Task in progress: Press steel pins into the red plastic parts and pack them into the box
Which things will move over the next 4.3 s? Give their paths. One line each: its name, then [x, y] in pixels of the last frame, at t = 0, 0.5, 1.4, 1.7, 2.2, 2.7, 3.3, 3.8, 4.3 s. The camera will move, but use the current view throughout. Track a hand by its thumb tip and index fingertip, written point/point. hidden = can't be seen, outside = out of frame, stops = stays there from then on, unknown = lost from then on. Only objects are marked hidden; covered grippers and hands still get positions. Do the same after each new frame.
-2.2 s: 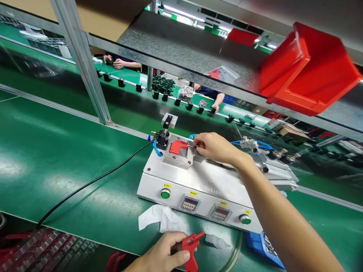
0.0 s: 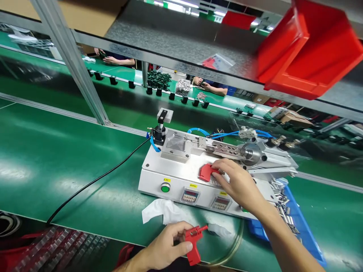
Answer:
red pistol-shaped plastic part: [193, 241] [178, 214] [176, 139] [176, 139] stops
left hand: [193, 246]/[194, 239] [180, 211]/[180, 195] [160, 219]/[163, 222] [160, 213]/[163, 217] [159, 214]/[162, 218] stops
right hand: [215, 170]/[211, 169] [193, 215]/[182, 203] [181, 137]/[180, 136] [180, 138]/[178, 136] [180, 139]/[169, 139] [200, 136]/[184, 136] [195, 138]/[180, 139] [189, 138]/[173, 137] [186, 147]/[173, 141]

